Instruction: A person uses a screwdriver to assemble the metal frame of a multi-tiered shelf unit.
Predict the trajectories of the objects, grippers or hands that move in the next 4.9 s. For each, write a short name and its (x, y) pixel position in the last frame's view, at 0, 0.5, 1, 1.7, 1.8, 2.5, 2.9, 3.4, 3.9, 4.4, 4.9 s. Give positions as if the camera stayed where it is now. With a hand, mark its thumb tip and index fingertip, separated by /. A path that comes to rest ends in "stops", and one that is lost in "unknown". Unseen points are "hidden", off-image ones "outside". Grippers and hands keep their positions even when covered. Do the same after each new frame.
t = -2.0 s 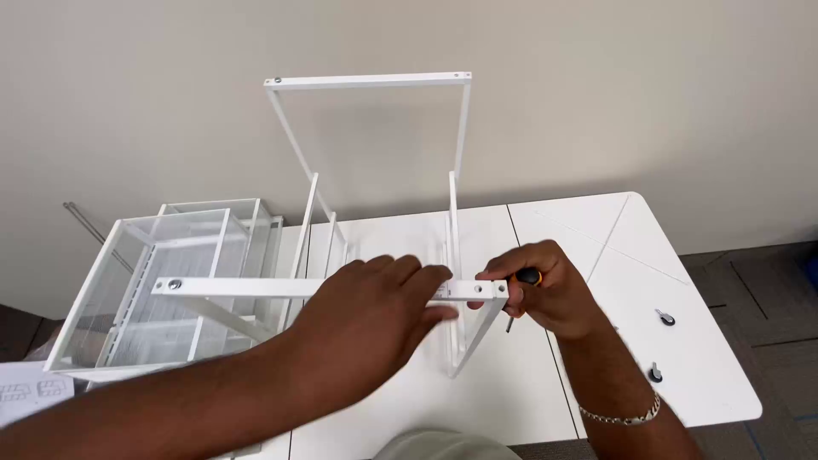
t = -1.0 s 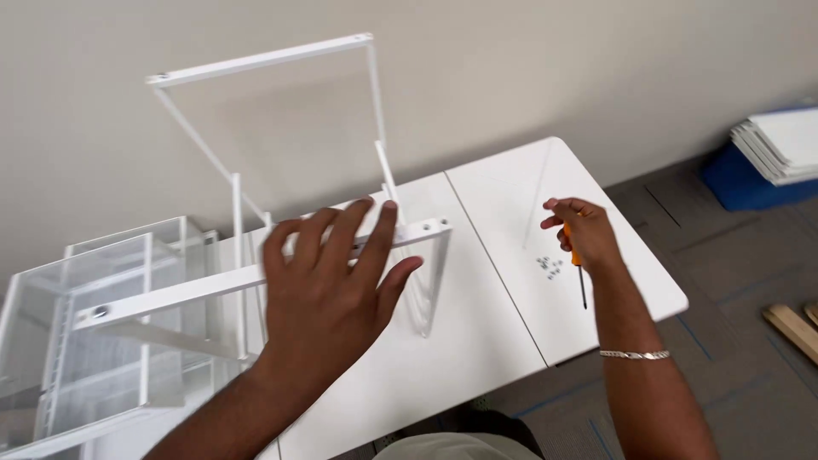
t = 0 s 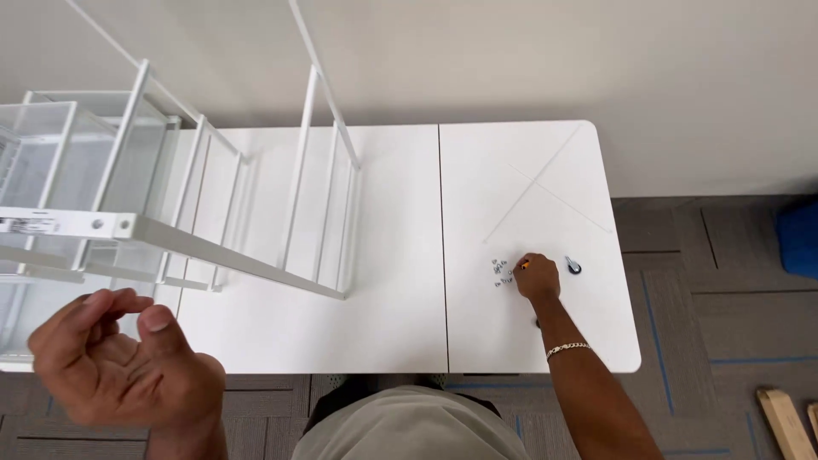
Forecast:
white metal shelf frame: (204, 192) (204, 192) (180, 144) (190, 135) (188, 135) (188, 135) (190, 136) (196, 136) stops
orange and black screwdriver: (524, 266) (495, 203) (211, 216) (205, 192) (215, 182) (248, 192) (241, 200) outside outside outside outside
small silver screw: hidden hidden (212, 199) hidden hidden hidden (225, 194) (241, 186) stops
left hand: (143, 310)/(99, 307) (182, 284)/(96, 263) (245, 231)/(175, 174) (265, 228)/(218, 199) (262, 229)/(210, 195) (260, 227)/(208, 192) (260, 225)/(213, 188) (272, 214)/(226, 180) (272, 213)/(224, 179) (273, 212)/(221, 178) (272, 214)/(228, 180)
right hand: (520, 267)/(517, 267) (472, 181)/(469, 175) (160, 209)/(144, 206) (174, 217)/(143, 220) (184, 215)/(161, 218) (190, 223)/(196, 206) (163, 226)/(181, 187) unknown

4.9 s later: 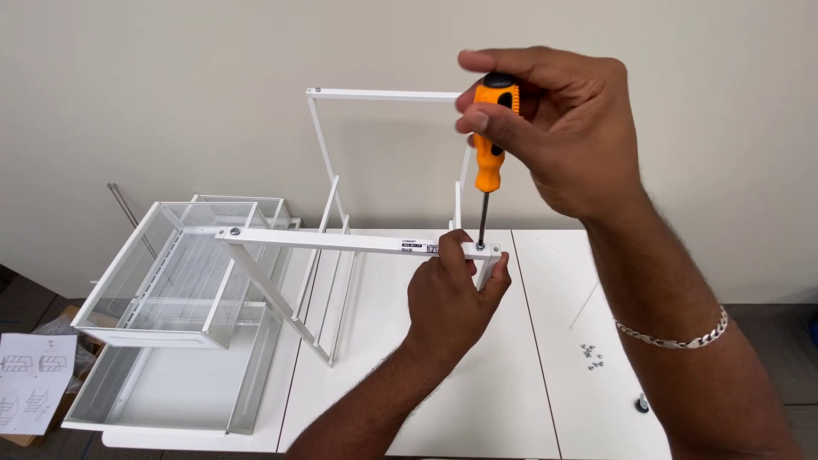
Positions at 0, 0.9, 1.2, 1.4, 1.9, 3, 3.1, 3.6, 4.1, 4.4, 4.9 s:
orange and black screwdriver: (489, 157) (492, 155) (486, 157) (500, 157) (494, 161) (494, 165) (493, 168) (510, 175) (505, 167) (490, 172) (497, 172)
right hand: (466, 117)/(459, 67) (484, 92)/(477, 70) (474, 113)/(456, 79) (468, 108)/(499, 78) (475, 124)/(476, 86) (519, 97)/(460, 81) (510, 109)/(462, 74) (548, 101)/(505, 112) (474, 124)/(490, 74) (515, 116)/(469, 80) (547, 88)/(479, 88)

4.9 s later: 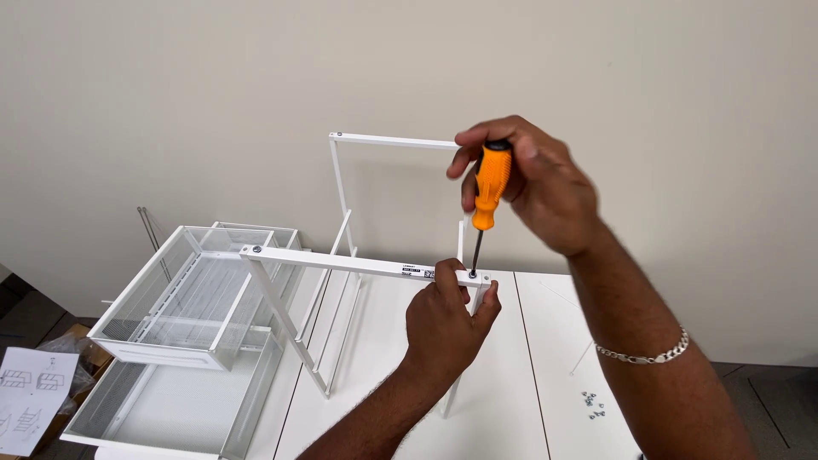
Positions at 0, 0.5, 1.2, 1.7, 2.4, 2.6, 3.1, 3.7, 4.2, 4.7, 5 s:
orange and black screwdriver: (484, 207) (501, 207) (494, 204) (486, 205) (488, 202) (490, 203) (493, 206) (498, 210) (494, 198) (481, 211) (485, 207)
right hand: (523, 140)/(472, 138) (477, 147)/(522, 150) (471, 149)/(477, 143) (463, 179)/(457, 134) (464, 156)/(514, 147) (482, 148)/(505, 115) (458, 175)/(494, 159) (477, 164)/(485, 152) (466, 141)/(506, 153) (480, 154)/(455, 147) (468, 153)/(468, 153)

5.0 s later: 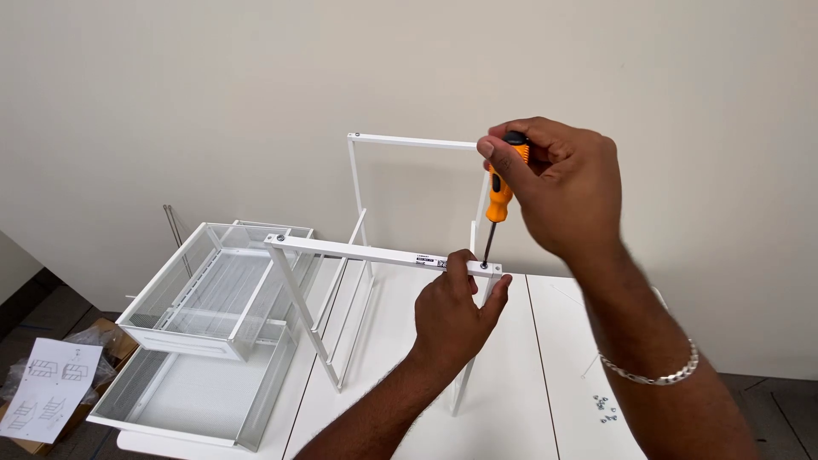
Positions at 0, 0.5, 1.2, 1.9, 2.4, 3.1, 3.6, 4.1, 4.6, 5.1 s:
white metal shelf frame: (403, 256) (399, 258) (385, 287) (408, 268) (427, 255) (455, 259) (487, 263) (473, 255) (422, 243) (401, 248)
orange and black screwdriver: (498, 201) (501, 198) (536, 232) (572, 292) (645, 326) (655, 413) (621, 418) (634, 371) (608, 237) (566, 245)
small silver screw: (484, 266) (479, 267) hidden hidden (280, 238) stops
left hand: (505, 282)/(471, 261) (501, 284)/(471, 248) (438, 374)/(429, 369) (293, 268)/(302, 276) (317, 278)/(265, 270) (548, 268)/(544, 232) (548, 264)/(542, 237) (549, 262)/(543, 233) (551, 268)/(546, 231) (546, 275)/(535, 227)
right hand: (483, 148)/(482, 149) (477, 139)/(503, 154) (517, 188)/(512, 185) (548, 246)/(547, 254) (623, 277)/(611, 280) (638, 415)/(640, 418) (620, 423)/(608, 417) (624, 374)/(622, 375) (571, 235)/(567, 229) (553, 255)/(546, 252)

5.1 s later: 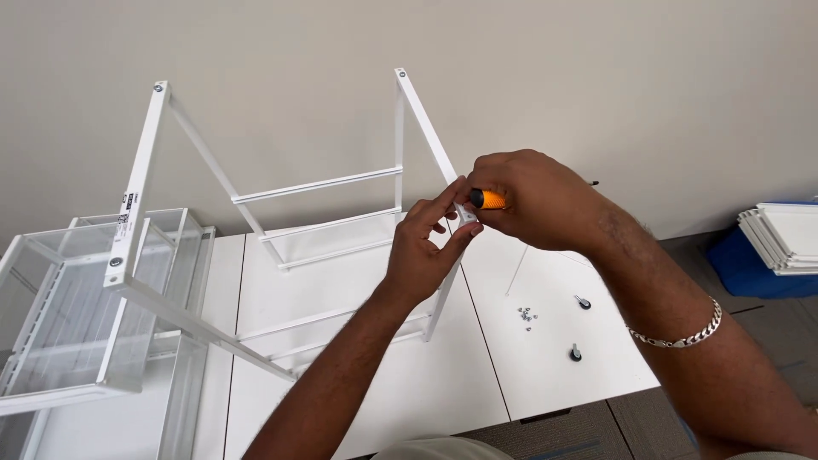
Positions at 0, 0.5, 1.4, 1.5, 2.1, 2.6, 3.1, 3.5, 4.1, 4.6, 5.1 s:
orange and black screwdriver: (493, 199) (494, 188) (509, 124) (507, 124) (507, 122) (511, 118) (511, 118) (519, 110) (515, 109) (508, 117) (493, 126)
left hand: (475, 231)/(456, 179) (476, 233)/(462, 184) (476, 232)/(466, 188) (476, 231)/(466, 188) (477, 230)/(466, 187) (477, 232)/(466, 189) (477, 232)/(467, 189) (480, 232)/(452, 173) (455, 208)/(459, 192) (458, 209)/(461, 196) (462, 207)/(465, 197)
right hand: (482, 213)/(474, 210) (465, 212)/(468, 211) (521, 82)/(530, 30) (517, 85)/(524, 32) (519, 82)/(526, 32) (526, 73)/(532, 26) (522, 79)/(525, 28) (538, 61)/(547, 9) (538, 62)/(544, 10) (528, 73)/(531, 19) (470, 106)/(499, 50)

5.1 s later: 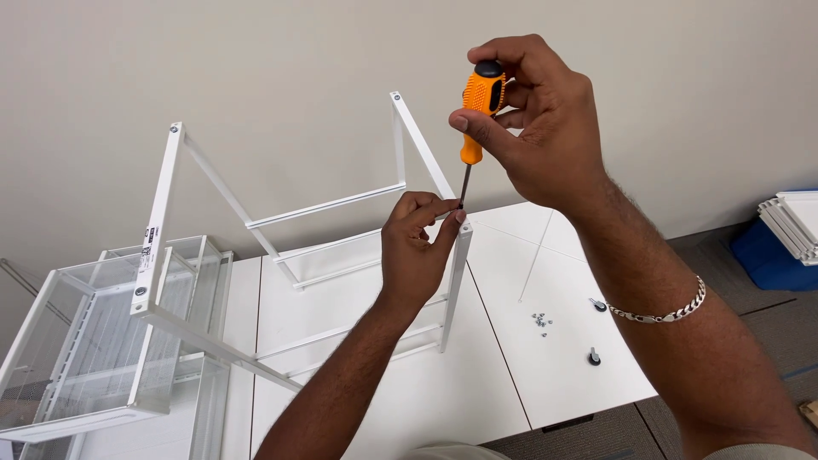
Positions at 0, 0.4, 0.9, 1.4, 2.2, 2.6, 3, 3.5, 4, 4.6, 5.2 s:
left hand: (458, 213)/(460, 203) (455, 212)/(461, 207) (460, 207)/(463, 210) (454, 195)/(460, 184) (463, 192)/(476, 187) (463, 196)/(472, 186) (467, 198)/(465, 176) (464, 196)/(472, 176) (461, 196)/(470, 177) (454, 200)/(467, 190) (481, 240)/(469, 200)
right hand: (452, 116)/(474, 63) (455, 118)/(473, 68) (486, 70)/(450, 46) (459, 69)/(455, 58) (441, 98)/(493, 69) (473, 77)/(486, 62) (455, 90)/(482, 74) (453, 88)/(477, 74) (472, 78)/(463, 66) (439, 83)/(483, 74) (443, 96)/(448, 58)

